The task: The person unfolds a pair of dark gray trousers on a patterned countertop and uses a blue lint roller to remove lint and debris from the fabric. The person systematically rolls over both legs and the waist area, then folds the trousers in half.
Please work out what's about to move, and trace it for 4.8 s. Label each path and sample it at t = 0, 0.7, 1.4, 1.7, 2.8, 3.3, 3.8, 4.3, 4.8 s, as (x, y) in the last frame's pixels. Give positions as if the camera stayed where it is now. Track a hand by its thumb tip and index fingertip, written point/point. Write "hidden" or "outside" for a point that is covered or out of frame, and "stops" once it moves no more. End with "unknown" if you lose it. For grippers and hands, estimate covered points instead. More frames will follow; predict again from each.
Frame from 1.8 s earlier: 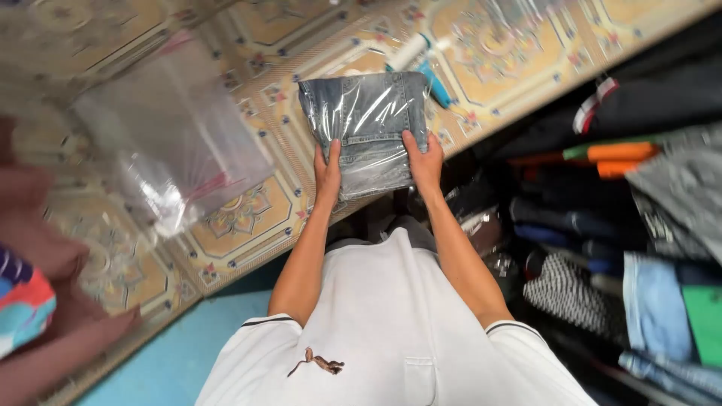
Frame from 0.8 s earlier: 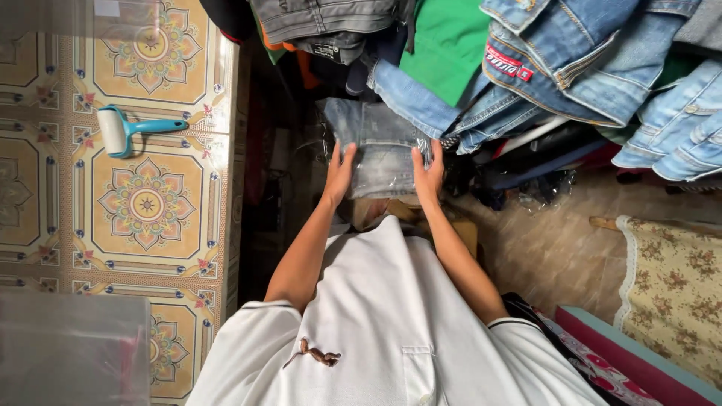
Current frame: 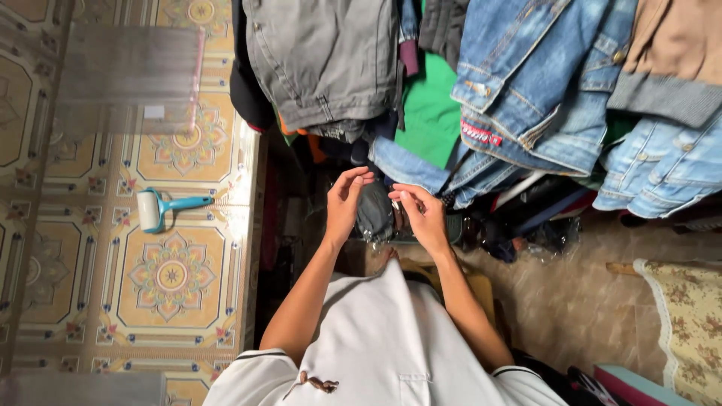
dark gray trousers: (324, 59) (324, 59) (324, 59) outside (317, 21) (272, 42) (195, 119) (106, 263) (87, 311)
left hand: (360, 177)/(367, 167) (332, 87)/(347, 82) outside outside (231, 55)/(250, 30) (206, 74)/(187, 83) (128, 172)/(120, 181) (18, 387)/(18, 387) outside
right hand: (402, 194)/(394, 187) (396, 74)/(390, 56) outside outside outside outside (172, 41)/(143, 35) (18, 252)/outside outside

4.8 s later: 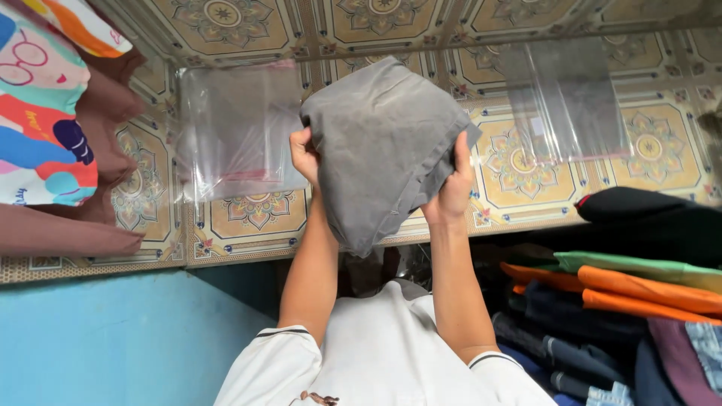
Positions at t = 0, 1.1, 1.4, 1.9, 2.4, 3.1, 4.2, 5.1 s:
dark gray trousers: (384, 144) (380, 147) (381, 152) (380, 154) (382, 146) (366, 149) (376, 151) (374, 176)
left hand: (312, 128)/(318, 127) (365, 189)/(367, 164) (351, 161)/(344, 167) (318, 167)/(301, 167) (323, 160)/(330, 135) (372, 203)/(372, 184) (344, 131)/(341, 128) (332, 141)/(325, 147)
right hand: (464, 133)/(439, 116) (403, 163)/(394, 143) (418, 161)/(409, 155) (408, 175)/(402, 148) (412, 146)/(407, 140) (393, 178)/(385, 156) (446, 120)/(436, 113) (437, 126)/(443, 118)

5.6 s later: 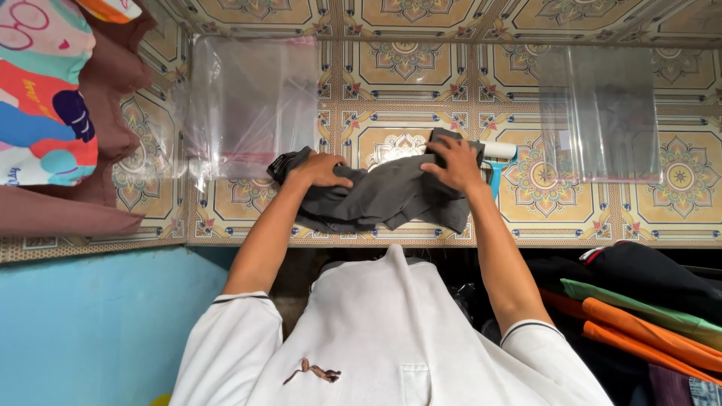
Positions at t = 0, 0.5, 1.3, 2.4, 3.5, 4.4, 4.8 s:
dark gray trousers: (381, 192) (380, 164) (379, 131) (366, 140) (354, 143) stops
blue lint roller: (498, 164) (498, 164) (498, 164) (493, 127) (438, 138) (441, 124) (432, 95)
left hand: (355, 185)/(346, 168) (322, 131)/(325, 117) (374, 178)/(374, 161) (382, 172)/(386, 157) (376, 169)/(382, 153) (400, 144)/(388, 114) (406, 162)/(398, 136)
right hand: (421, 164)/(425, 144) (449, 121)/(449, 113) (477, 160)/(474, 149) (474, 147)/(490, 135) (439, 159)/(448, 147) (441, 160)/(448, 157) (425, 127)/(431, 118)

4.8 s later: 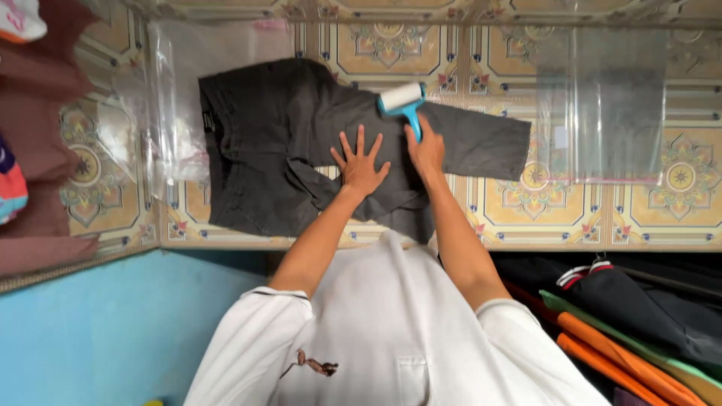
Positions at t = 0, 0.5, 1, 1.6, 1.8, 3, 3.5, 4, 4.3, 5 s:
blue lint roller: (406, 108) (415, 147) (396, 169) (421, 169) (429, 158) (442, 154) (448, 166) (470, 158) (503, 133) (502, 159)
left hand: (387, 165)/(380, 136) (396, 218)/(393, 189) (370, 187)/(375, 162) (381, 179)/(382, 163) (387, 168)/(392, 151) (391, 169)/(394, 148) (383, 165)/(383, 146) (426, 160)/(421, 127) stops
right hand: (407, 128)/(415, 117) (413, 164)/(422, 156) (394, 190)/(400, 169) (423, 184)/(423, 168) (428, 172)/(428, 156) (429, 166)/(444, 153) (442, 179)/(454, 167) (454, 163)/(474, 155) (496, 134)/(512, 135) (489, 159)/(499, 158)

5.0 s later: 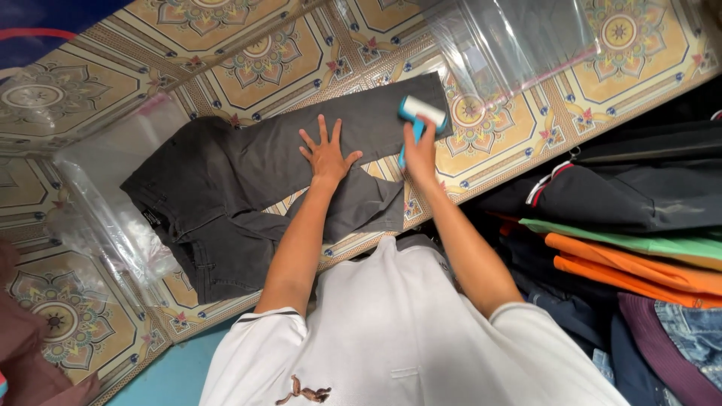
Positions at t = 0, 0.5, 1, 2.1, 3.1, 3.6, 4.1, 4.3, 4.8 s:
blue lint roller: (421, 120) (440, 93) (370, 98) (290, 133) (267, 140) (336, 140) (289, 132) (313, 147) (289, 141)
left hand: (359, 155)/(338, 121) (358, 154)/(336, 122) (339, 152)/(326, 129) (309, 185)/(294, 165) (304, 191)/(289, 170) (336, 185)/(325, 164) (328, 179)/(326, 170) (296, 199)/(282, 182) (312, 211)/(307, 188)
right hand: (408, 126)/(420, 118) (440, 96)/(445, 84) (371, 109)/(368, 91) (295, 142)/(296, 127) (278, 147)/(277, 132) (356, 148)/(359, 134) (305, 141)/(310, 130) (333, 162)/(333, 143) (302, 151)/(309, 137)

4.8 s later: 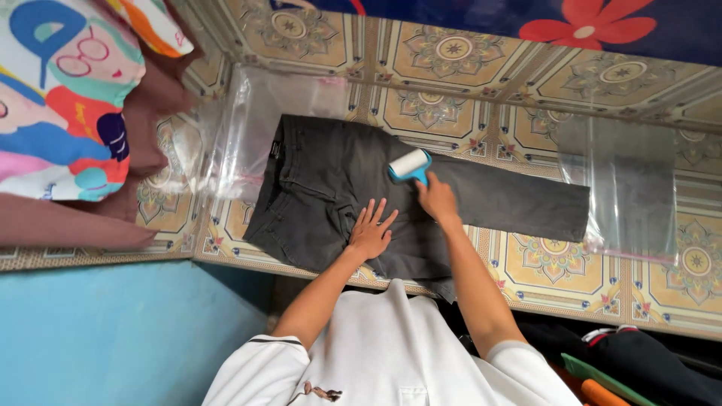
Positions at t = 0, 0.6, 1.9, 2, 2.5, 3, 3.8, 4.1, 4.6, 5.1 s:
dark gray trousers: (378, 194) (382, 194) (377, 204) (375, 206) (370, 202) (372, 205) (371, 208) (369, 208) stops
blue lint roller: (412, 169) (420, 201) (399, 226) (390, 203) (398, 201) (391, 198) (405, 213) (348, 167) (373, 205) (341, 183)
left hand: (390, 231)/(397, 211) (389, 231)/(396, 211) (377, 240)/(377, 241) (379, 234)/(379, 234) (400, 234)/(394, 212) (360, 210)/(356, 188) (358, 220)/(344, 197) (355, 220)/(329, 188) (342, 209)/(328, 189) (316, 197)/(305, 174)
right hand: (418, 183)/(426, 176) (424, 211)/(431, 208) (407, 244)/(415, 241) (394, 219)/(403, 216) (404, 211)/(413, 208) (396, 206)/(405, 204) (415, 225)/(419, 220) (356, 180)/(361, 171) (384, 217)/(388, 212) (348, 191)/(353, 186)

